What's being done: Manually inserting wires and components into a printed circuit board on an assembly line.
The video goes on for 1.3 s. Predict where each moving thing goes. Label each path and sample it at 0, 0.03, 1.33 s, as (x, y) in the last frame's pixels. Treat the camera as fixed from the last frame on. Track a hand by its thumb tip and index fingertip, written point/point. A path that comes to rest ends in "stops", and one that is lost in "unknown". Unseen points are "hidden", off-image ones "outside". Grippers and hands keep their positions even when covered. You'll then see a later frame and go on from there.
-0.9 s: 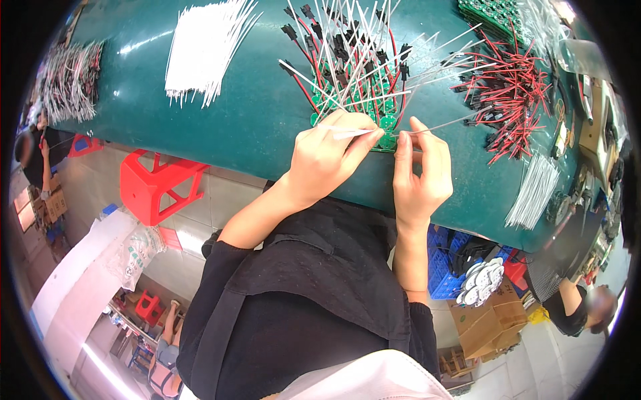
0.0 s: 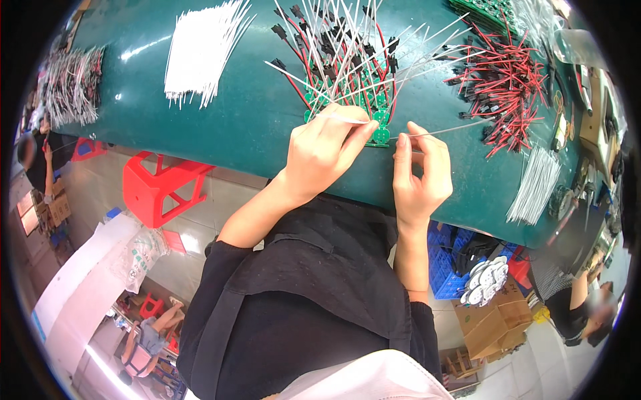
single thin white wire: (442, 131) (442, 131) (407, 108)
left hand: (369, 125)/(363, 117) (370, 125)/(364, 117) (366, 138)/(361, 130)
right hand: (403, 136)/(410, 129) (403, 136)/(410, 129) (415, 138)/(424, 125)

